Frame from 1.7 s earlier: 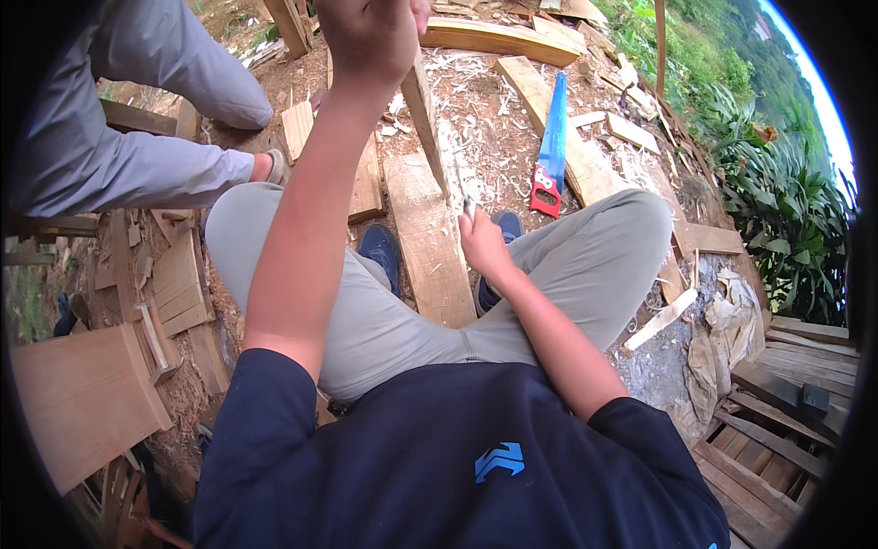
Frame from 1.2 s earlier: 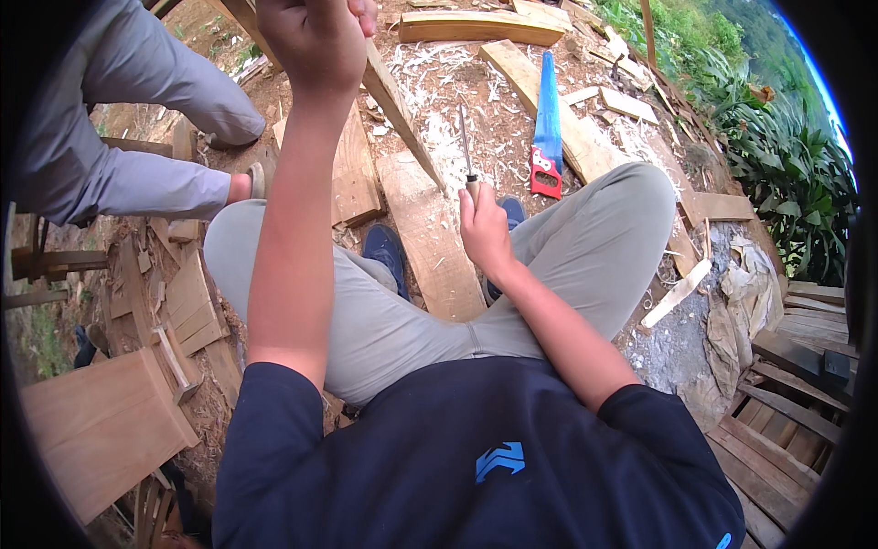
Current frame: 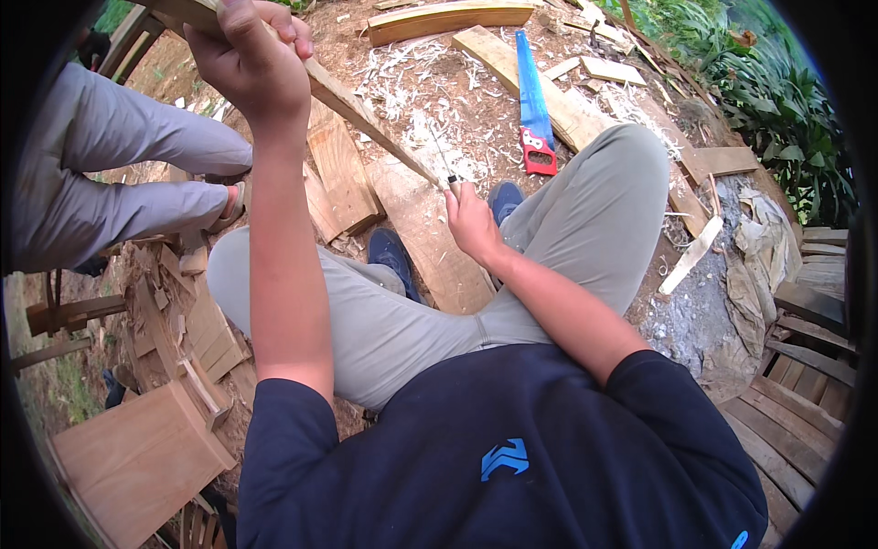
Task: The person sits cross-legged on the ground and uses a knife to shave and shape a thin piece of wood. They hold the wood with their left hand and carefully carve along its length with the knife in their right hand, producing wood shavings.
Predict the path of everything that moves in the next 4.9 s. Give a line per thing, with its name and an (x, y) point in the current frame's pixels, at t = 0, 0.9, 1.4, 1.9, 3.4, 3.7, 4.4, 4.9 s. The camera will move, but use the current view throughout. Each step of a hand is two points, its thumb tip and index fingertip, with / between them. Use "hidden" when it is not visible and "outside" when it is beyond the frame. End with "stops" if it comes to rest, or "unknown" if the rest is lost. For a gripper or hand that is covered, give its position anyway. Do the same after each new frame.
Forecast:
long curved wooden strip: (324, 85) (296, 74) (304, 83) (300, 90) (320, 93) (315, 97) (320, 104) (324, 100)
curved-blade carving knife: (450, 174) (467, 142) (432, 179) (427, 194) (405, 162) (408, 168) (428, 181) (426, 185)
left hand: outside/(256, 17) (221, 5)/(248, 12) (214, 8)/(236, 27) (196, 21)/(227, 45) (232, 0)/(243, 43) (218, 15)/(230, 62) (215, 20)/(244, 83) (224, 4)/(246, 69)
right hand: (452, 201)/(462, 205) (461, 163)/(465, 175) (437, 190)/(428, 210) (425, 200)/(417, 222) (440, 201)/(437, 187) (439, 206)/(437, 194) (444, 211)/(443, 197) (448, 209)/(448, 200)

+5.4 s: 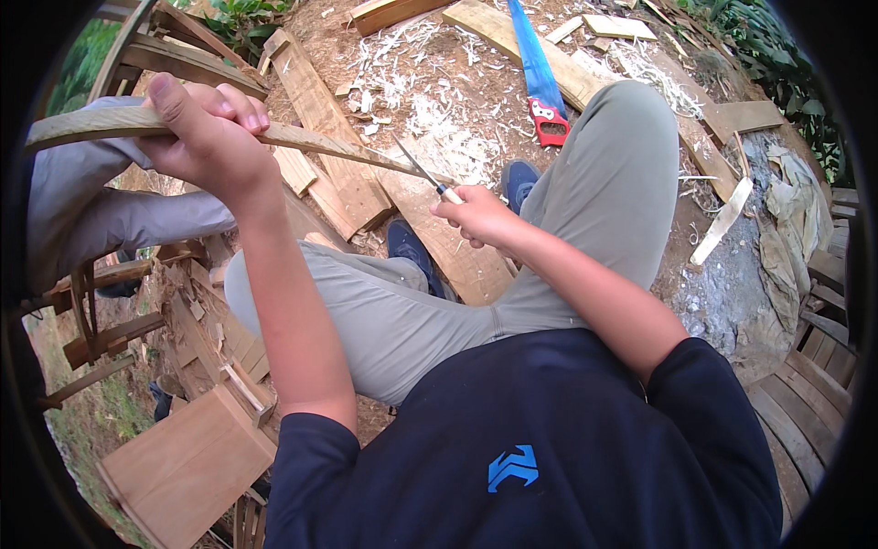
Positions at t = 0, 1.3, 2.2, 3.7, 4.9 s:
long curved wooden strip: (277, 135) (276, 141) (277, 146) (271, 157) (192, 115)
curved-blade carving knife: (435, 184) (445, 191) (434, 182) (445, 196) (405, 141)
left hand: (154, 76)/(203, 122) (163, 78)/(194, 120) (161, 92)/(179, 123) (157, 109)/(182, 141) unknown
right hand: (437, 206)/(449, 213) (447, 209)/(465, 209) (446, 196)/(457, 211) (455, 214)/(471, 214) (413, 152)/(434, 172)

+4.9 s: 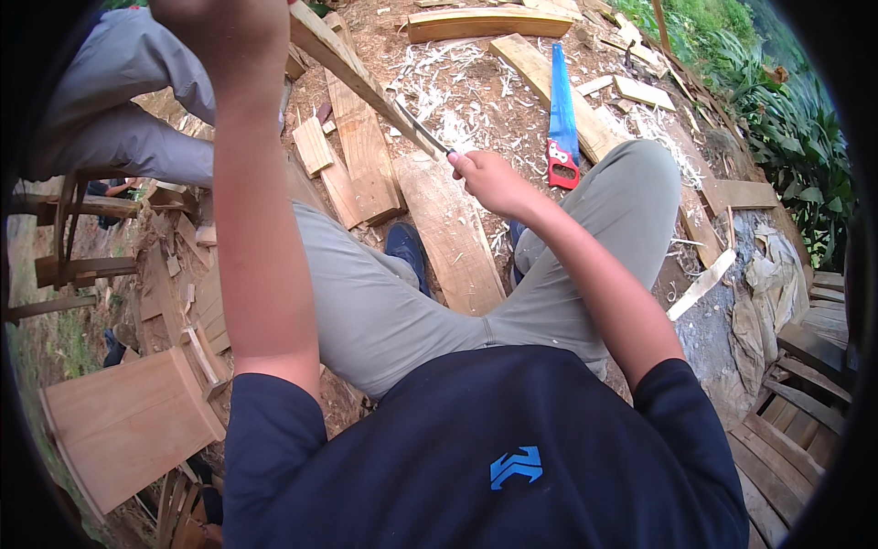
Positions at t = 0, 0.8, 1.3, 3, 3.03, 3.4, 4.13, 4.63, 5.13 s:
long curved wooden strip: (313, 36) (307, 74) (294, 78) (290, 93) (291, 92) (295, 93) (296, 98) (299, 92) (287, 99)
curved-blade carving knife: (439, 145) (405, 154) (401, 148) (410, 160) (415, 158) (387, 165) (395, 159) (420, 162) (410, 158)
right hand: (445, 157)/(456, 181) (417, 173)/(432, 185) (404, 162)/(414, 181) (405, 177)/(421, 182) (412, 177)/(427, 182) (414, 185)/(429, 192) (419, 172)/(428, 186) (423, 177)/(430, 185) (408, 178)/(415, 186)

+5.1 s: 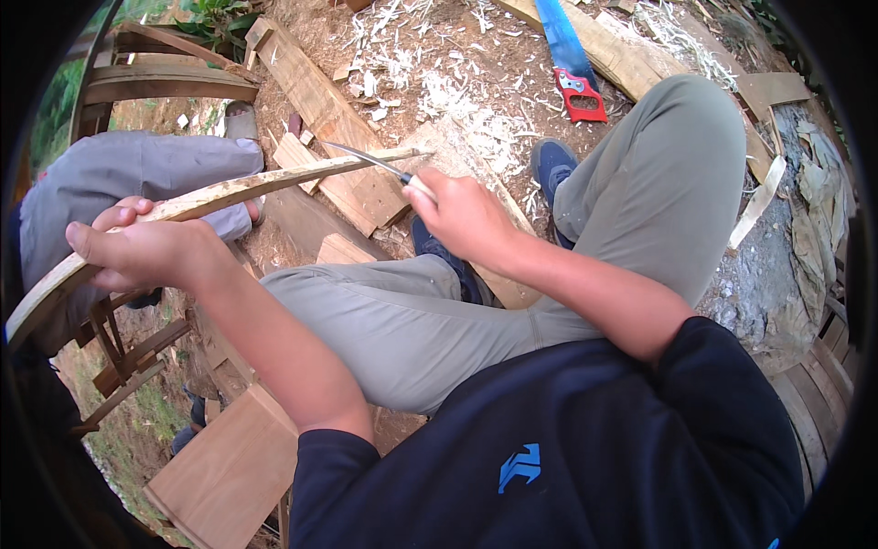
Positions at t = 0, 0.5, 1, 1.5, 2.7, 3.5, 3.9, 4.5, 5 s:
long curved wooden strip: (213, 196) (214, 195) (214, 195) (218, 190) (213, 196) (170, 220) (122, 240) (119, 261) (118, 289)
curved-blade carving knife: (395, 172) (366, 184) (377, 178) (423, 162) (410, 171) (423, 142) (426, 158) (354, 143) (348, 191)
left hand: (73, 228)/(101, 232) (73, 225)/(101, 226) (76, 223)/(98, 228) (69, 231)/(101, 226) (80, 223)/(98, 229) (89, 239)/(113, 218) (64, 301)/(65, 216) unknown
right hand: (401, 200)/(414, 201) (398, 202)/(410, 193) (412, 193)/(427, 189) (425, 185)/(439, 181) (429, 194)/(439, 188) (426, 162)/(438, 162) (429, 172)/(446, 174) (388, 150)/(405, 178) (375, 210)/(413, 203)

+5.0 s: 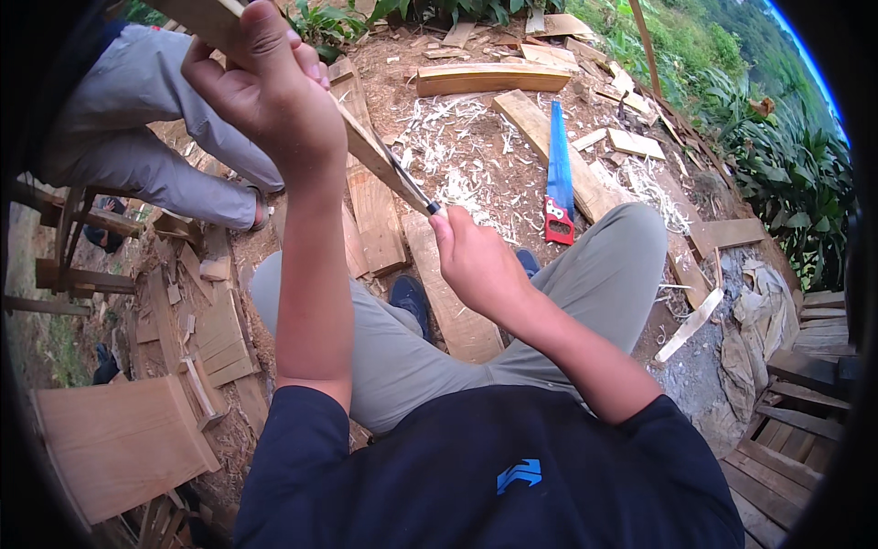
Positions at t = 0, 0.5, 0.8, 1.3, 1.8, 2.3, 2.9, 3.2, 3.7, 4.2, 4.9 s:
long curved wooden strip: (343, 126) (345, 125) (336, 129) (340, 131) (322, 132) (299, 129) (267, 127) (276, 130) (297, 135) (285, 105) (243, 113)
curved-blade carving knife: (424, 199) (461, 144) (447, 134) (422, 198) (418, 202) (389, 190) (404, 166) (378, 186) (396, 178) (390, 165) (385, 175)
left hand: (266, 6)/(238, 24) (262, 8)/(235, 25) (257, 15)/(230, 28) (263, 16)/(234, 34) (225, 38)/(224, 55) (204, 51)/(202, 65) (173, 66)/(186, 59) (175, 66)/(186, 65) (187, 59)/(196, 59) (228, 15)/(233, 5) (184, 52)/(183, 31)
right hand: (440, 214)/(454, 226) (449, 192)/(456, 202) (436, 192)/(452, 205) (436, 213)/(451, 223) (432, 221)/(442, 245) (412, 219)/(432, 227) (423, 183)/(435, 204) (394, 205)/(417, 219) (414, 182)/(433, 224) (406, 183)/(429, 208) (402, 201)/(437, 216)

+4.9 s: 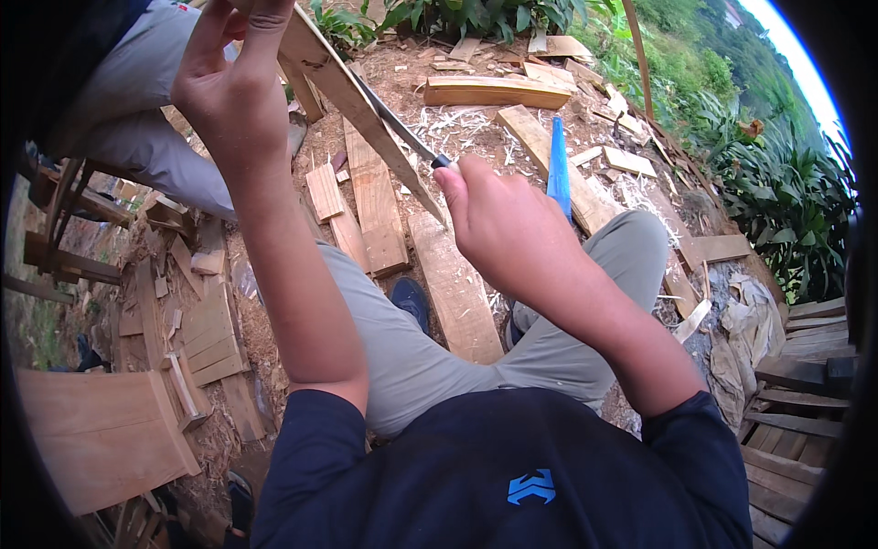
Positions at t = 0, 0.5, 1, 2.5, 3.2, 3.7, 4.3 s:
long curved wooden strip: (316, 58) (293, 63) (294, 68) (310, 62) (289, 77) (267, 90) (284, 62)
curved-blade carving knife: (427, 152) (433, 153) (418, 168) (429, 158) (402, 151) (398, 154) (417, 145)
left hand: outside (241, 5)/outside outside outside (240, 1)/outside (206, 27)/(192, 13) (254, 1)/outside
right hand: (445, 177)/(471, 198) (463, 153)/(459, 201) (439, 187)/(459, 209) (454, 168)/(457, 195) (423, 179)/(445, 188) (422, 163)/(433, 198) (433, 167)/(463, 177)

